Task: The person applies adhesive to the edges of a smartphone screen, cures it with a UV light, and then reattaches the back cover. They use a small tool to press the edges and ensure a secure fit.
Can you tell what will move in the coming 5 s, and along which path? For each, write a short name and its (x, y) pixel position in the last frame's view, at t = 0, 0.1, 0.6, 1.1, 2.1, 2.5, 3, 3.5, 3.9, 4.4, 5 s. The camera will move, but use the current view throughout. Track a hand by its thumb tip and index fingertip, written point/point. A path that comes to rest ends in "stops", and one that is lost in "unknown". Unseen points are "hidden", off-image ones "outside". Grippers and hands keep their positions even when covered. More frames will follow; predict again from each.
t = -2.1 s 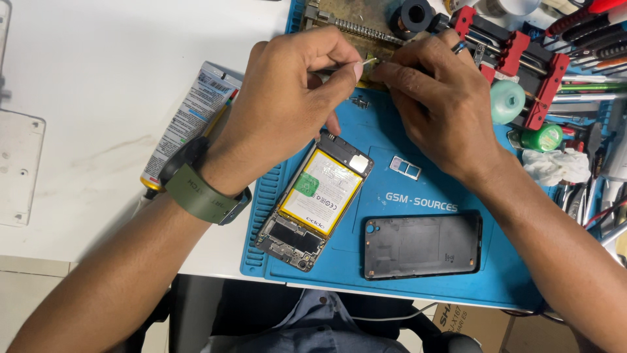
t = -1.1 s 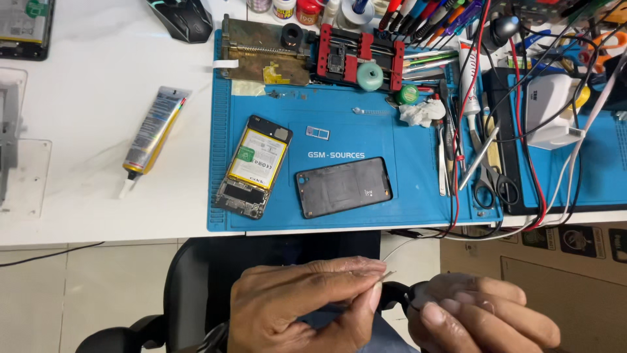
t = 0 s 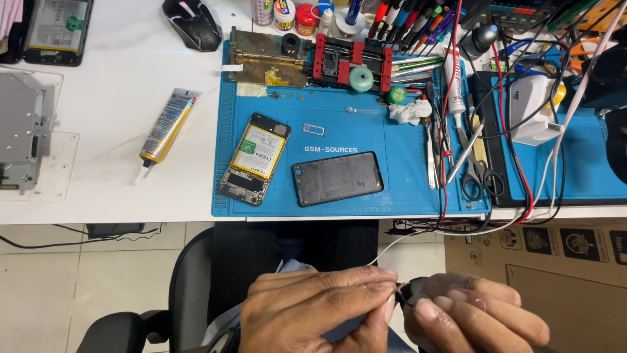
right hand: (425, 310)/(430, 304) (426, 303)/(429, 301) (438, 315)/(429, 309) (436, 304)/(429, 308) (439, 305)/(430, 310) (434, 303)/(434, 311) (429, 298)/(438, 311) (429, 298)/(437, 311) (430, 301)/(435, 311) (439, 314)/(437, 314) (439, 303)/(439, 314)

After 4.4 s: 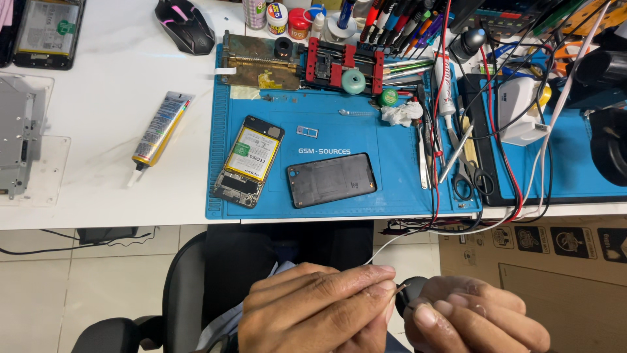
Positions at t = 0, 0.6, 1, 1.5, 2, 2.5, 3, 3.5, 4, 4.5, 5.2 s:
gray corded UV lamp: (468, 43) (468, 43) (468, 43) (468, 43) (468, 43) (468, 43) (468, 43) (468, 43) (468, 43) (468, 43) (558, 50)
tiny thin phone component strip: (401, 288) (398, 287) (397, 288) (398, 288) (398, 288) (396, 288) (351, 253) (245, 179) (253, 169) (295, 165) (357, 165)
thin dark wire applicator: (407, 301) (407, 302) (406, 301) (406, 301) (406, 302) (405, 302) (493, 230) (347, 128) (273, 77) (284, 78) (284, 78)
left hand: (388, 276)/(396, 286) (384, 276)/(393, 286) (386, 279)/(393, 286) (385, 277)/(391, 287) (386, 279)/(393, 285) (386, 278)/(392, 284) (347, 258)/(343, 252) (237, 194)/(240, 184) (246, 179)/(250, 174) (287, 178)/(290, 170) (351, 175)/(354, 173)
right hand: (431, 310)/(429, 310) (432, 300)/(431, 310) (435, 312)/(428, 309) (432, 307)/(426, 308) (428, 309)/(426, 309) (424, 307)/(426, 309) (508, 245)/(520, 238) (275, 74)/(267, 70) (282, 76)/(274, 68) (548, 26)/(551, 16) (578, 54)/(575, 39)

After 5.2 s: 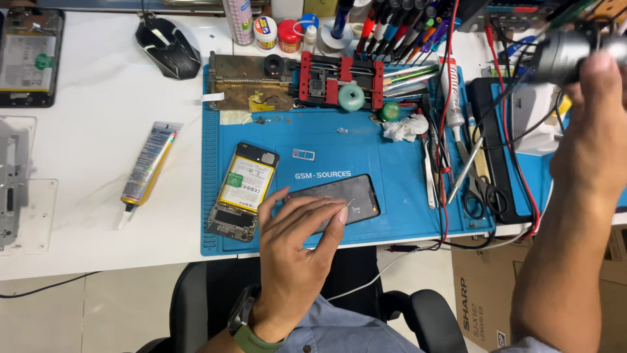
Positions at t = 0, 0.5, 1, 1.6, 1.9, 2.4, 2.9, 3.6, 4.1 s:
gray corded UV lamp: (576, 55) (400, 196) (384, 200) (384, 197) (385, 197) (386, 197) (387, 197) (386, 197) (543, 91)
tiny thin phone component strip: (350, 203) (347, 210) (353, 199) (352, 199) (352, 199) (352, 199) (353, 199) (352, 198) (332, 202)
left hand: (343, 214)/(348, 211) (343, 220)/(347, 222) (347, 207)/(351, 209) (346, 207)/(347, 210) (346, 208)/(348, 209) (345, 208)/(347, 209) (346, 208)/(347, 209) (345, 208)/(347, 209) (330, 207)/(329, 210)
right hand: (601, 61)/(597, 40) (408, 202)/(435, 191) (385, 207)/(418, 191) (384, 205)/(423, 193) (385, 205)/(423, 192) (386, 206)/(424, 193) (385, 207)/(424, 194) (383, 208)/(423, 195) (543, 89)/(592, 89)

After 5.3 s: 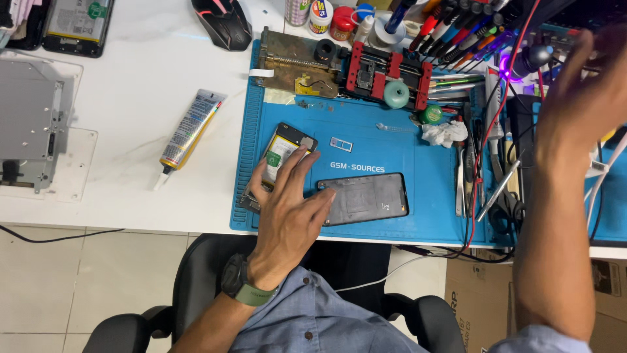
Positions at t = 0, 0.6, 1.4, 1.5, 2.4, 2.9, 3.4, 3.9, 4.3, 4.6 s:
left hand: (331, 194)/(332, 200) (340, 193)/(341, 198) (357, 214)/(339, 189) (356, 215)/(338, 188) (353, 226)/(339, 187) (353, 205)/(338, 179) (346, 161)/(338, 168) (348, 183)/(344, 182) (349, 190)/(347, 184) (349, 190)/(349, 186)
right hand: (592, 33)/(593, 39) (353, 195)/(348, 189) (354, 182)/(349, 180) (358, 181)/(350, 181) (351, 180)/(349, 167) (352, 188)/(348, 181) (365, 184)/(364, 180) stops

